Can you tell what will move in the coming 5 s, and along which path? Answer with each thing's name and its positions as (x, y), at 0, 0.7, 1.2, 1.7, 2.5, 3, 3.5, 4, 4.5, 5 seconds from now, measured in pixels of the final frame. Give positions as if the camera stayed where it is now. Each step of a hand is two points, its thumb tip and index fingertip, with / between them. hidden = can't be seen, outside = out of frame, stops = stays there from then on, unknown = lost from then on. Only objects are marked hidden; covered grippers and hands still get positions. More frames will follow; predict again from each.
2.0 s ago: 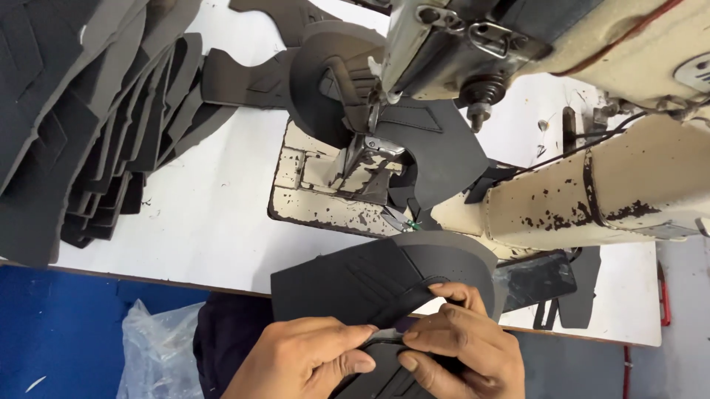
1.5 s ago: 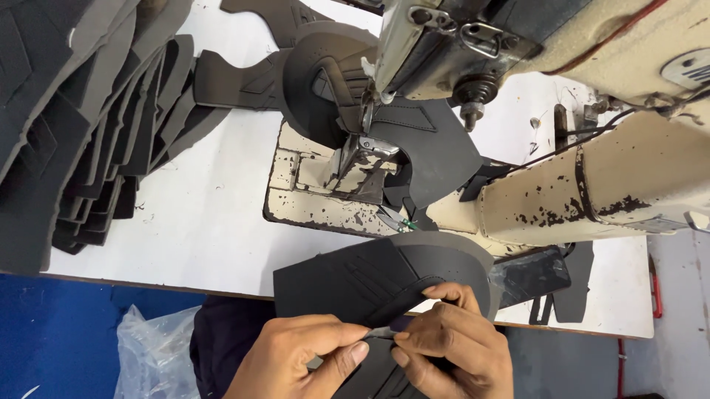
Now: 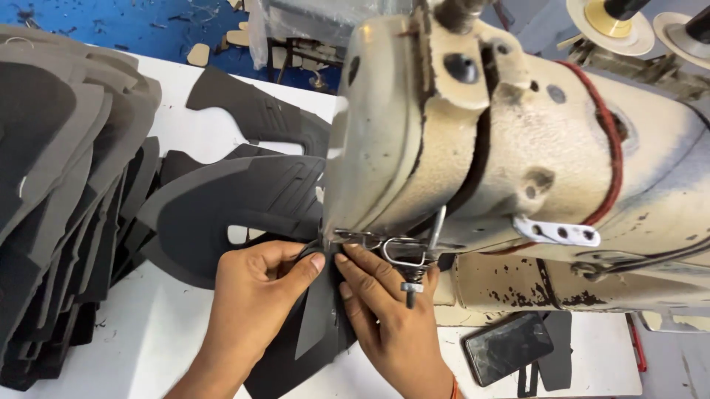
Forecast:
black shoe upper: (266, 238) (282, 249) (285, 256) (280, 261) (307, 248) (296, 234) (289, 230) (258, 204) (259, 222) (264, 212)
left hand: (317, 260)/(319, 256) (316, 271)/(319, 266) (315, 271)/(315, 265) (316, 274)/(317, 264) (314, 285)/(312, 270) (314, 248)/(315, 230) (313, 242)/(303, 226) (321, 249)/(300, 256) (315, 250)/(316, 251) (319, 237)/(317, 240)
right hand: (346, 287)/(342, 257) (388, 321)/(385, 297) (667, 345)/(703, 343) (324, 317)/(343, 289) (338, 312)/(347, 271) (339, 287)/(345, 255) (342, 270)/(345, 243) (341, 304)/(358, 247) (327, 319)/(355, 263) (326, 303)/(349, 251)

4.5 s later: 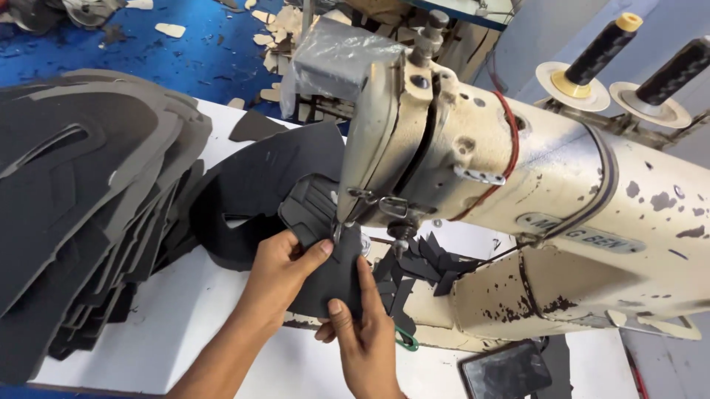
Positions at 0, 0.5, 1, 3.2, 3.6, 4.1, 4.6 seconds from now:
black shoe upper: (286, 216) (290, 211) (288, 202) (129, 281) (290, 287) (297, 287) (306, 295)
green thread snips: (404, 336) (404, 336) (404, 336) (372, 339) (377, 329) hidden hidden
left hand: (328, 242)/(329, 245) (332, 234)/(330, 239) (330, 227)/(329, 233) (21, 105)/(35, 92) (305, 252)/(290, 234) (320, 246)/(305, 237) (320, 238)/(310, 240)
right hand: (333, 300)/(360, 261) (333, 289)/(355, 251) (335, 278)/(354, 241) (367, 341)/(374, 330) (384, 341)/(389, 325) (338, 285)/(343, 256) (343, 281)/(347, 255)

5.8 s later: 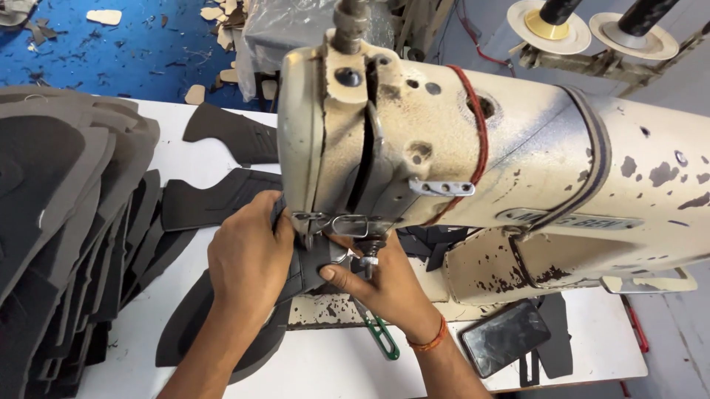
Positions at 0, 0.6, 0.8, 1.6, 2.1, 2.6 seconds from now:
black shoe upper: (272, 294) (269, 286) (241, 271) (235, 214) (237, 201) (236, 191)
left hand: (291, 210)/(283, 207) (294, 195)/(278, 177) (308, 286)/(303, 275) (301, 235)/(302, 251) (298, 225)/(304, 235) (299, 216)/(306, 222)
right hand: (323, 274)/(334, 235) (322, 271)/(340, 236) (322, 270)/(340, 235) (340, 271)/(343, 242) (365, 270)/(330, 245) (565, 276)/(586, 271)

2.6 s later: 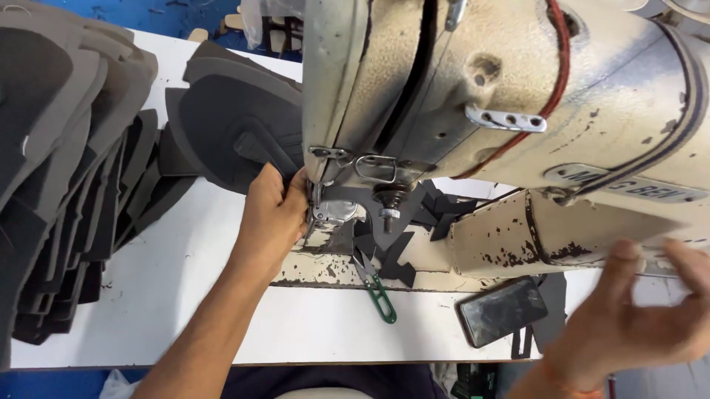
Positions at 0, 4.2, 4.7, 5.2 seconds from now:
black shoe upper: (244, 133) (266, 150) stops
black shoe upper: hidden hidden (315, 322) (327, 313)
right hand: (588, 252)/(613, 248) (571, 304)/(591, 298) (377, 343)/(375, 320) (397, 264)/(388, 253)

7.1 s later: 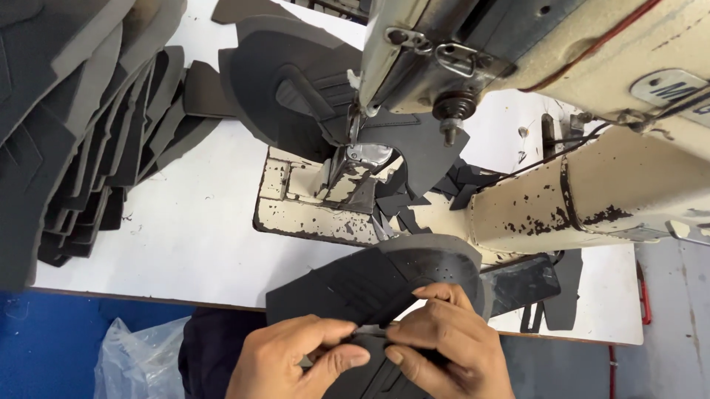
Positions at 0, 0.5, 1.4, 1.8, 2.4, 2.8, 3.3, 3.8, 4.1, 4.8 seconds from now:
black shoe upper: (308, 94) (308, 94) (308, 94) (308, 94) hidden hidden hidden (352, 75) (322, 63) (322, 63)
black shoe upper: (383, 288) (377, 292) (316, 170) (318, 140) (326, 157) (332, 154) (327, 158) (395, 204) (369, 209) (362, 206)
left hand: (359, 354)/(350, 328) (352, 367)/(350, 349) (352, 181)/(349, 192) (353, 171)/(355, 173) (354, 184)/(354, 178) (354, 186)/(353, 179) (361, 164)/(345, 158) (381, 171)/(371, 159) (363, 168)/(356, 166) (357, 175)/(356, 169)
right hand: (389, 354)/(401, 332) (386, 357)/(393, 344) (373, 214)/(377, 181) (377, 209)/(374, 173) (462, 248)/(475, 210) (625, 251)/(676, 258) (366, 106)/(363, 93) (491, 107)/(485, 113) (390, 243)/(400, 211) (362, 228)/(385, 199)

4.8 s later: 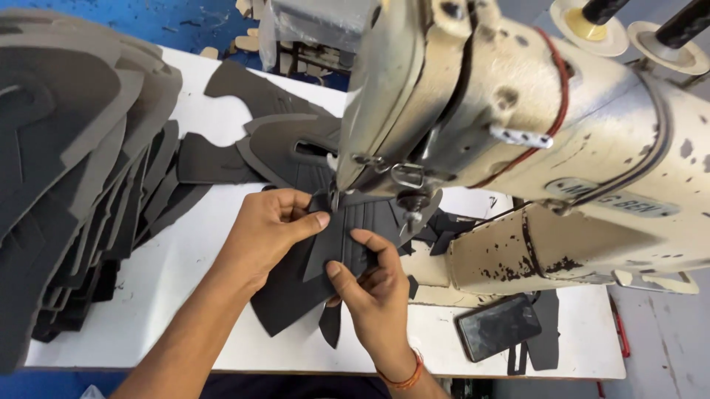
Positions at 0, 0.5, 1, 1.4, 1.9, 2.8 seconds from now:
black shoe upper: (333, 244) (323, 237) (317, 230) (314, 218) (326, 195) (316, 182)
left hand: (326, 217)/(325, 210) (320, 232)/(318, 227) (327, 201)/(327, 192) (322, 202)/(320, 192) (322, 202)/(312, 201) (317, 188)/(306, 183)
right hand: (333, 264)/(353, 235) (342, 256)/(354, 221) (347, 228)/(353, 206) (352, 223)/(369, 233) (341, 259)/(359, 221) (344, 231)/(346, 203)

